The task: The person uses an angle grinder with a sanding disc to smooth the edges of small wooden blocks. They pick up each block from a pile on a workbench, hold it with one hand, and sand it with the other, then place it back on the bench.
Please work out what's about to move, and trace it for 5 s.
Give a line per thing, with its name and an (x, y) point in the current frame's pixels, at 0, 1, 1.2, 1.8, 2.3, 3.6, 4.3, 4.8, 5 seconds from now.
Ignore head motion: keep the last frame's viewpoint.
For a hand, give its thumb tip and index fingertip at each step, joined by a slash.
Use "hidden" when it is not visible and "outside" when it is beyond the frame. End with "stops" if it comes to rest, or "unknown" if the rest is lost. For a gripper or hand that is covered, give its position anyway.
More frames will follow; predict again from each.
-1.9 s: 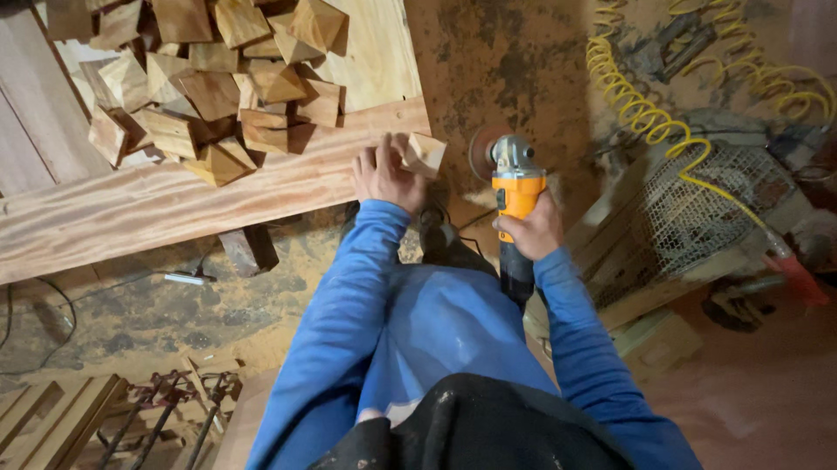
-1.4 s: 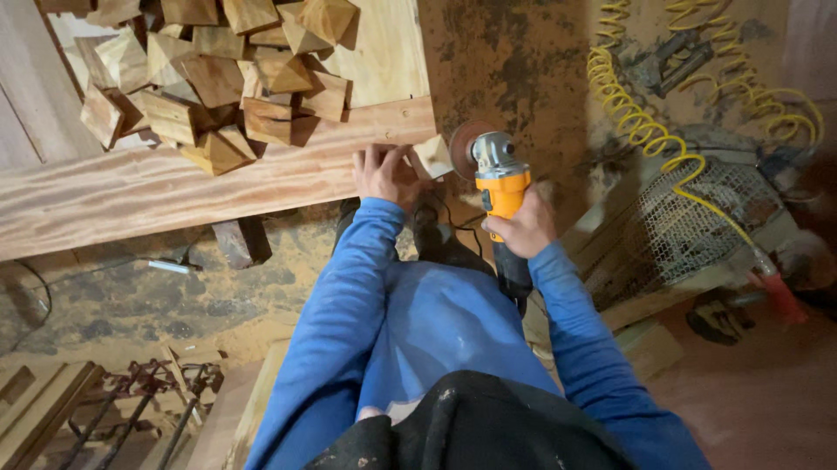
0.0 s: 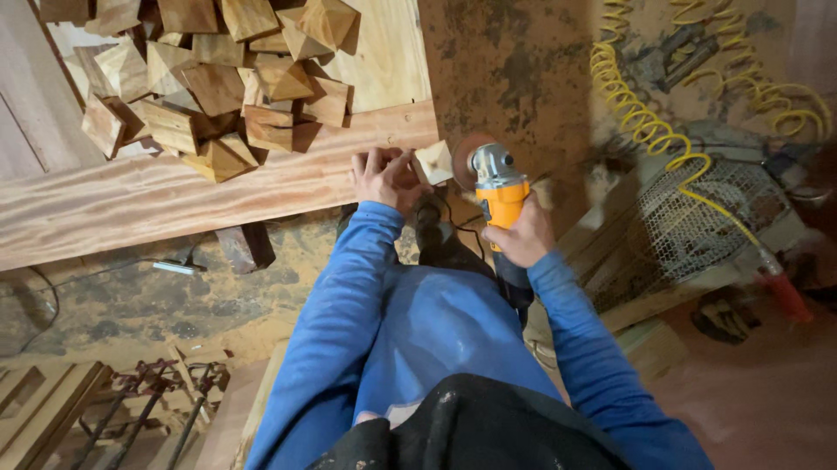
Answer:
orange angle grinder with sanding disc: (504, 205) (533, 214) (520, 206) (503, 191) (510, 229) (508, 212) (521, 222) (509, 199) (506, 207)
left hand: (427, 189)/(412, 152) (429, 192)/(424, 147) (427, 191)/(423, 150) (428, 187)/(425, 152) (419, 183)/(423, 149) (432, 190)/(433, 154) (434, 177)/(402, 144) (431, 190)/(433, 157) (431, 191)/(434, 158)
right hand: (485, 227)/(509, 197) (525, 230)/(521, 213) (510, 222)/(508, 208) (503, 205)/(494, 199) (504, 243)/(498, 237) (507, 225)/(494, 218) (516, 237)/(507, 227) (508, 211)/(494, 203) (507, 219)/(492, 209)

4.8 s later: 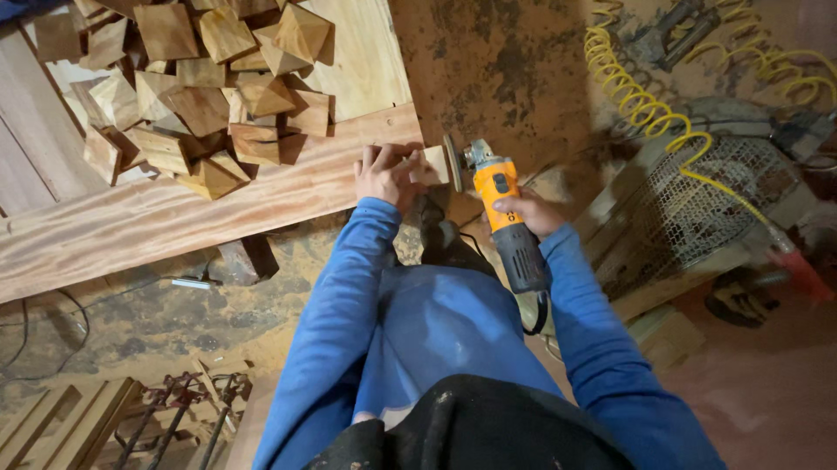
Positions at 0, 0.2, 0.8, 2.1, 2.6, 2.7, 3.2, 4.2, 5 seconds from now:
orange angle grinder with sanding disc: (500, 193) (497, 201) (506, 233) (501, 218) (531, 226) (546, 226) (561, 212) (518, 222) (501, 207)
pale pyramid-shaped wooden block: (432, 166) (432, 167) (427, 171) (428, 170) (404, 167) (404, 169) outside hidden hidden
brown pyramid-shaped wooden block: (166, 31) (166, 31) (166, 31) (166, 31) (166, 31) (166, 31) (166, 31) (387, 149) (407, 163)
left hand: (421, 190)/(419, 157) (421, 191)/(421, 158) (421, 189)/(419, 151) (420, 193)/(422, 160) (414, 180)/(393, 154) (405, 176)/(382, 152) outside (387, 138)/(395, 135) (397, 160)/(401, 137)
right hand: (498, 206)/(485, 199) (498, 214)/(484, 205) (503, 245)/(493, 237) (501, 231)/(492, 226) (531, 240)/(521, 233) (544, 236)/(533, 232) (557, 221)/(542, 212) (500, 242)/(518, 198) (480, 231)/(492, 198)

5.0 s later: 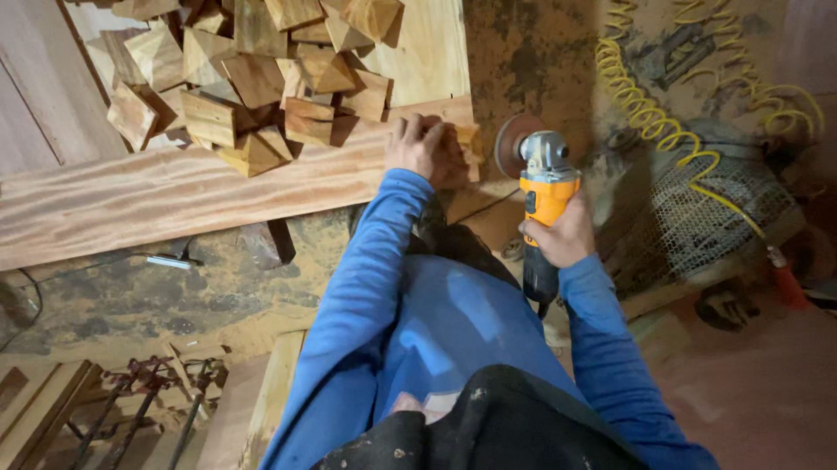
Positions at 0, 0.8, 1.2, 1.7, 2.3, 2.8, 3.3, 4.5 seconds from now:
orange angle grinder with sanding disc: (549, 202) (527, 201) (517, 196) (514, 202) (511, 210) (544, 228) (542, 218) (529, 208)
brown pyramid-shaped wooden block: (460, 149) (467, 151) (467, 153) (465, 155) (477, 150) (472, 156) (481, 161) (479, 164)
left hand: (437, 146)/(447, 122) (448, 174)/(451, 130) (452, 174)/(453, 131) (453, 173)/(452, 134) (452, 170)/(452, 136) (451, 182)/(423, 134) (457, 187)/(449, 141) (456, 186)/(457, 145)
right hand: (525, 224)/(540, 193) (506, 217)/(537, 186) (500, 216)/(528, 187) (496, 221)/(530, 193) (494, 229)/(528, 203) (524, 238)/(553, 228) (520, 230)/(553, 207) (508, 224)/(540, 196)

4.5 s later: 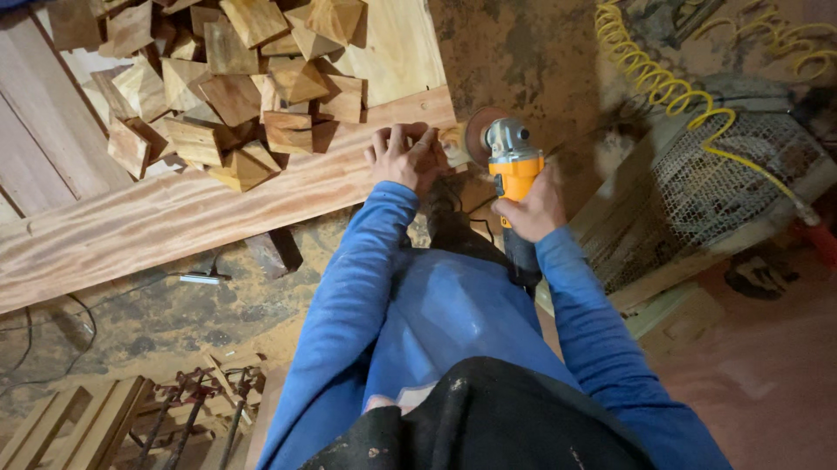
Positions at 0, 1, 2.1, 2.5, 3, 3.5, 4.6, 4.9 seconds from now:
orange angle grinder with sanding disc: (518, 183) (535, 188) (523, 178) (521, 179) (538, 185) (539, 182) (527, 179) (519, 180)
left hand: (441, 171)/(434, 130) (452, 163)/(410, 133) (449, 170)/(439, 129) (451, 169)/(439, 129) (435, 169)/(437, 126) (452, 163)/(423, 133) (447, 173)/(435, 135) (442, 174)/(436, 135)
right hand: (499, 202)/(529, 169) (515, 205)/(545, 181) (506, 198)/(542, 158) (505, 201)/(536, 162) (516, 202)/(548, 176) (518, 200)/(548, 172) (507, 201)/(532, 170) (501, 197)/(535, 162)

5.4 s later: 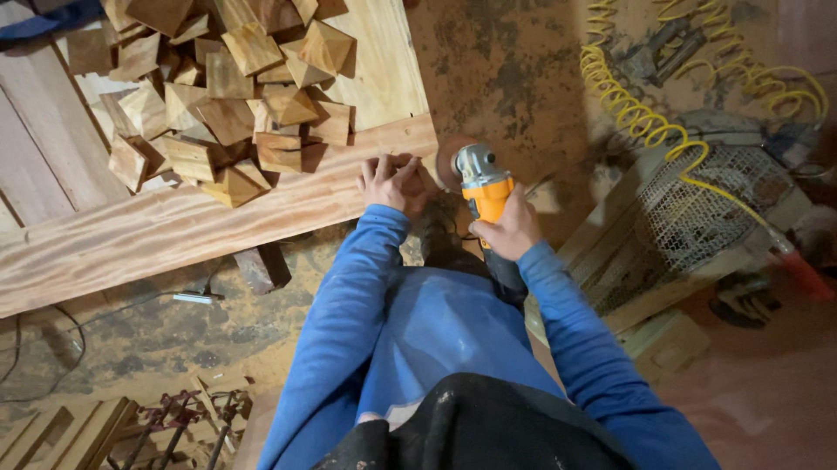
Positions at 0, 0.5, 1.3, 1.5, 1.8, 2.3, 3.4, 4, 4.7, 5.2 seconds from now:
orange angle grinder with sanding disc: (492, 205) (523, 208) (504, 210) (504, 226) (509, 244) (508, 224) (511, 243) (502, 214) (495, 246) (504, 234)
right hand: (475, 223)/(507, 190) (520, 217)/(509, 205) (509, 213)/(489, 217) (507, 231)/(492, 237) (509, 248)/(494, 246) (511, 231)/(490, 238) (509, 248)/(494, 246) (504, 220)/(485, 217) (496, 253)/(479, 252) (507, 240)/(489, 239)

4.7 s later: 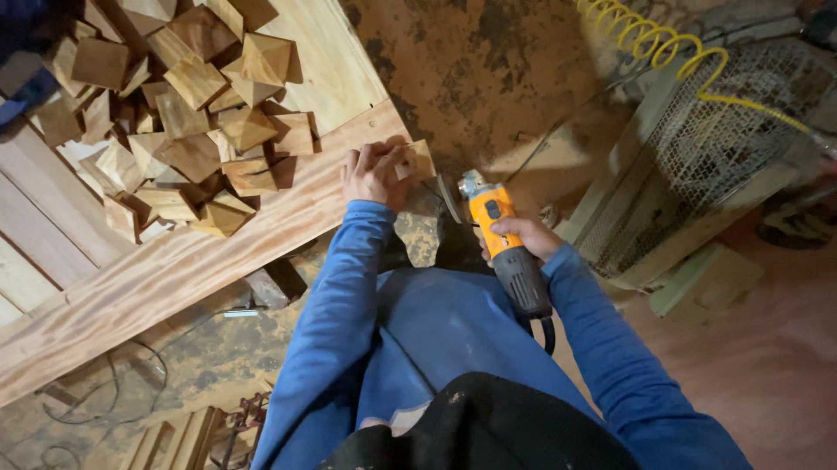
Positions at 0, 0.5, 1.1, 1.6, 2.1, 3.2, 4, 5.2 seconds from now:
orange angle grinder with sanding disc: (496, 219) (504, 204) (496, 183) (526, 231) (560, 192) (507, 204) (475, 182) (515, 187)
brown pyramid-shaped wooden block: (415, 162) (408, 165) (424, 160) (426, 167) (35, 16) hidden hidden hidden
golden pyramid-shaped wooden block: (196, 81) (196, 81) (196, 81) (196, 81) (196, 81) (376, 160) (384, 161) (390, 151)
left hand: (415, 179)/(403, 148) (403, 182)/(385, 151) (419, 184)/(408, 145) (424, 176)/(403, 150) (59, 45)/(16, 36) (402, 176)/(379, 135) (411, 184)/(388, 140) (407, 172)/(360, 145)
right hand: (497, 227)/(482, 228) (507, 211)/(491, 211) (499, 190)/(483, 200) (531, 236)/(518, 239) (565, 199)/(542, 192) (492, 227)/(500, 187) (460, 205)/(487, 158) (494, 205)/(527, 177)

